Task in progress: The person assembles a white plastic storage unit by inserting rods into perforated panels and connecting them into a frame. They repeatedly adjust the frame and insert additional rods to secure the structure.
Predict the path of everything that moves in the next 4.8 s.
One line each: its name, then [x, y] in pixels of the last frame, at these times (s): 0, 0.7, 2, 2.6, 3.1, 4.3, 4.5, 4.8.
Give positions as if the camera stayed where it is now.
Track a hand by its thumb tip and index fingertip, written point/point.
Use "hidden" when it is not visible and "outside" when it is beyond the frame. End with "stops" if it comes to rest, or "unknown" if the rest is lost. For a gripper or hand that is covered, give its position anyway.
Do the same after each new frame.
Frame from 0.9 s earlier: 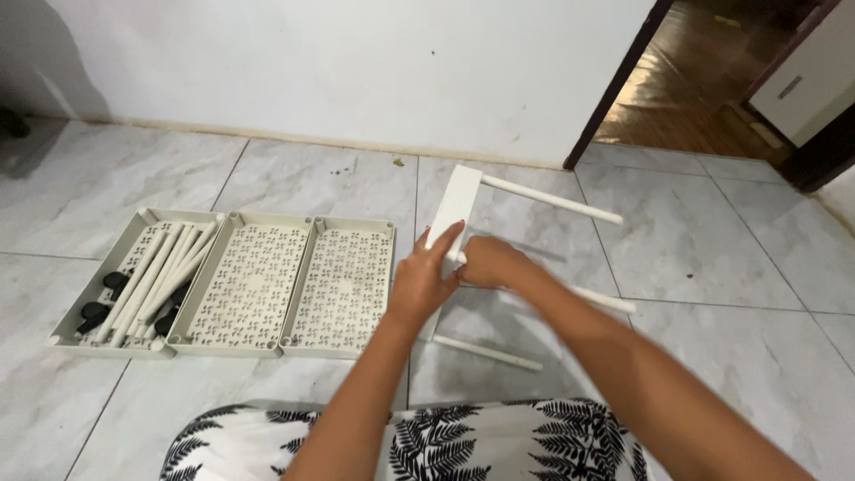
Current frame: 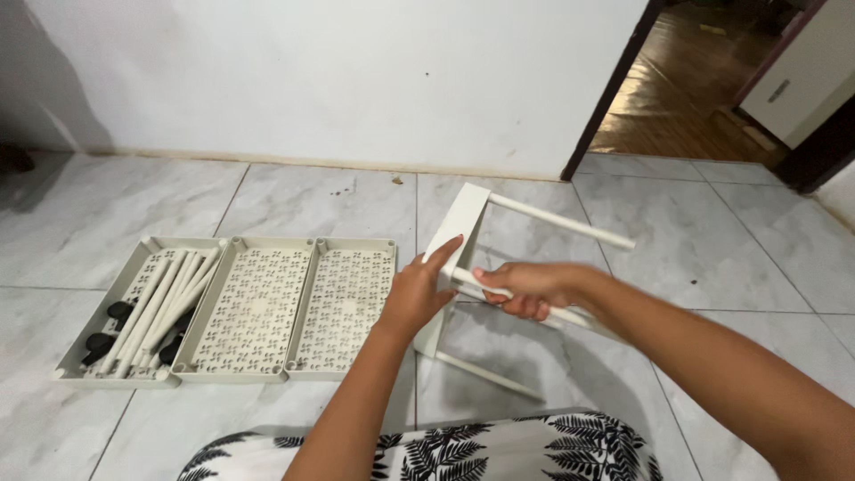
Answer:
white plastic tray with attached rods: [452, 262] [459, 264] [468, 261] [464, 262] [469, 253] [441, 276] [440, 272] [437, 261]
white plastic rod: [537, 306] [543, 301] [563, 303] [557, 300] [564, 303] [542, 315] [503, 306] [533, 290]
left hand: [458, 297]/[462, 234] [466, 298]/[471, 233] [472, 296]/[477, 234] [470, 294]/[477, 232] [473, 294]/[480, 231] [448, 318]/[445, 260] [440, 314]/[442, 249] [444, 297]/[440, 233]
right hand: [485, 276]/[505, 303] [479, 274]/[501, 299] [483, 272]/[501, 283] [502, 283]/[517, 284] [494, 283]/[511, 267] [474, 303]/[497, 303] [465, 285]/[489, 302] [466, 285]/[473, 273]

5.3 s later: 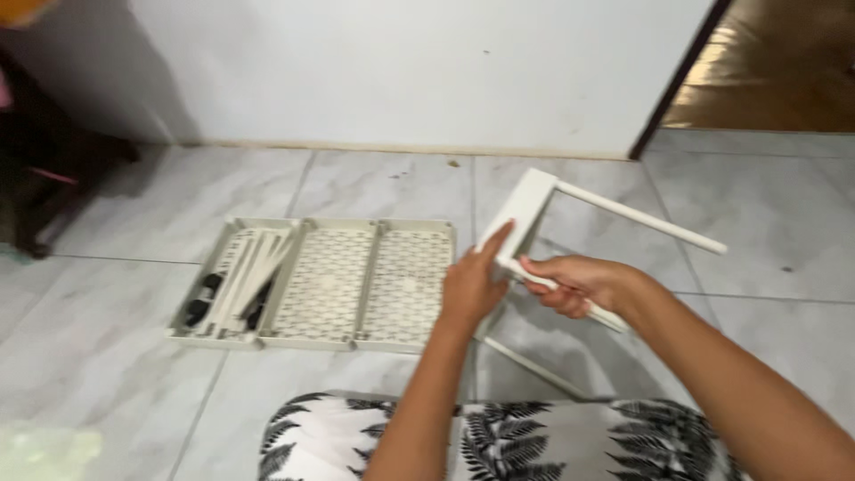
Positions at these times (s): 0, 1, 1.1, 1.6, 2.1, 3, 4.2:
white plastic tray with attached rods: [505, 246] [497, 243] [499, 244] [509, 253] [501, 249] [504, 268] [504, 268]
white plastic rod: [568, 294] [602, 284] [605, 285] [614, 297] [564, 299] [494, 227] [252, 272]
left hand: [506, 283]/[506, 217] [510, 279]/[508, 214] [506, 277]/[508, 212] [516, 287]/[516, 224] [502, 285]/[503, 222] [478, 304]/[481, 287] [243, 319]/[234, 305]
right hand: [517, 252]/[536, 285] [519, 264]/[531, 253] [518, 263]/[536, 267] [521, 265]/[534, 286] [528, 279]/[543, 285] [506, 171]/[485, 194] [249, 303]/[255, 285]

